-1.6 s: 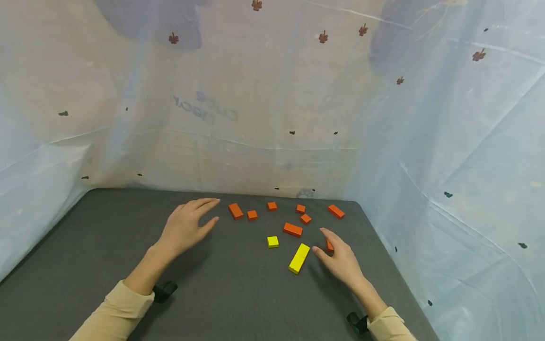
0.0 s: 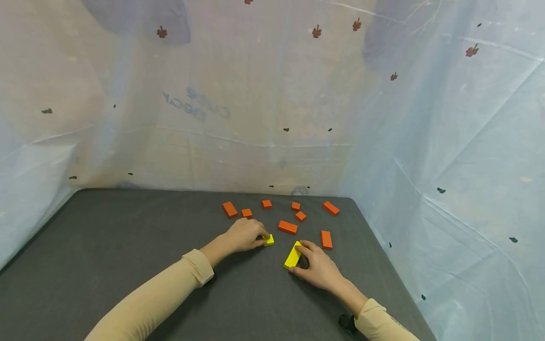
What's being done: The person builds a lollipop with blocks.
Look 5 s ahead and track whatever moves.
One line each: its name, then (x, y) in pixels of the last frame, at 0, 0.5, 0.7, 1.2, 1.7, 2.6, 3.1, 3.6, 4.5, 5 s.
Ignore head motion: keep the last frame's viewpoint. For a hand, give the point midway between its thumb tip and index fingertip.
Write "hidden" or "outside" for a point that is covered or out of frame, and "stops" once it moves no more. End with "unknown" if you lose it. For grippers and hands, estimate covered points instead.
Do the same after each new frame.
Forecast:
small yellow square block: (269, 240) (264, 237) (255, 236) (228, 238) (223, 245) (227, 253) stops
long yellow block: (293, 256) (286, 252) (275, 252) (235, 265) (223, 280) stops
left hand: (265, 243) (259, 240) (250, 239) (222, 242) (217, 249) (222, 255) (222, 254) (222, 255) (223, 249) (223, 250)
right hand: (289, 259) (282, 255) (270, 254) (229, 270) (217, 286) (222, 287) (222, 287) unknown

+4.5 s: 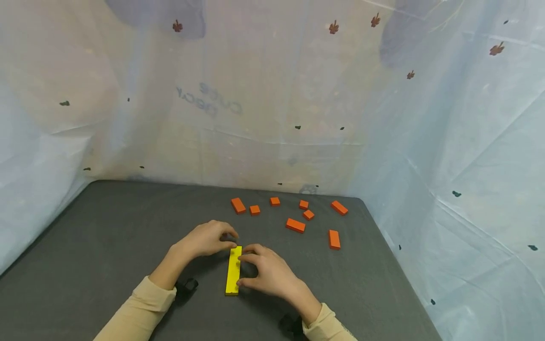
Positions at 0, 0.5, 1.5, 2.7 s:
orange rectangular block: (295, 225) (295, 225) (295, 225) (261, 227)
left hand: (232, 245) (232, 246) (231, 280) (230, 280)
right hand: (233, 272) (275, 230) (295, 228) (264, 228)

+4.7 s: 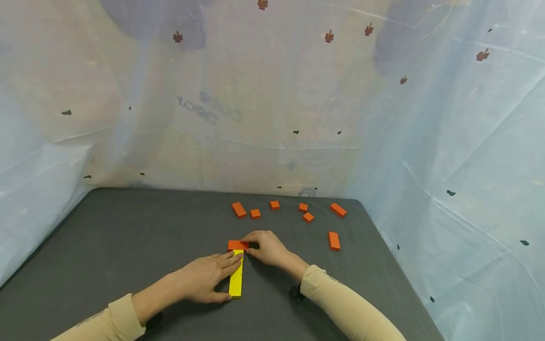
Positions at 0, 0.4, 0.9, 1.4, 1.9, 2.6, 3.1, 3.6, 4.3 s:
small orange square block: (255, 213) (255, 213) (255, 213) (255, 213) (255, 214) (253, 220) (241, 227) (235, 233) (234, 236)
right hand: (239, 247) (239, 248) (247, 227) (253, 212) (252, 215) (249, 220) (239, 227) (232, 234) (231, 236)

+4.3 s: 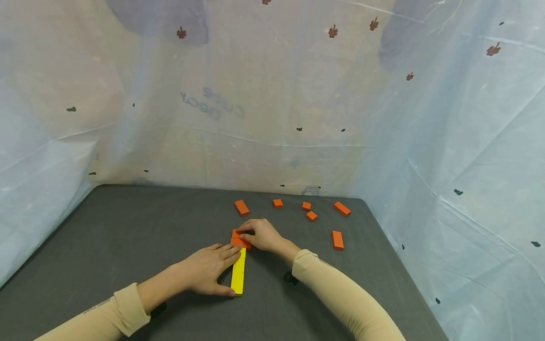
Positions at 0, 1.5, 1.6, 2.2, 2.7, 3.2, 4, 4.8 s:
small orange square block: (312, 215) (312, 215) (312, 215) (311, 215) (310, 215) (291, 215) (257, 225) (247, 234)
right hand: (234, 235) (302, 208) (306, 209) (308, 215) (306, 214) (286, 214) (252, 225) (242, 235)

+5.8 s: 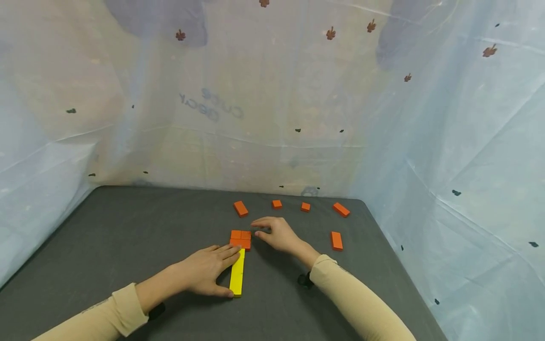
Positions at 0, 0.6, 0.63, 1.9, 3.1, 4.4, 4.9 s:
orange rectangular block: (336, 241) hidden hidden (336, 241) (281, 219) (232, 224) (225, 230)
right hand: (250, 230) (297, 224) (300, 224) (332, 241) (277, 221) (227, 224) (220, 229)

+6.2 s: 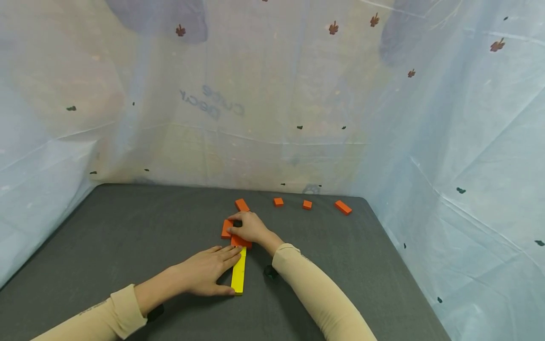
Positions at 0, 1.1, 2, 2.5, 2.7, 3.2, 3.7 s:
orange rectangular block: (242, 206) (242, 206) (242, 206) (242, 210) (244, 210) (256, 209) (268, 223)
right hand: (223, 225) (233, 211) (237, 207) (235, 212) (237, 211) (249, 211) (261, 224)

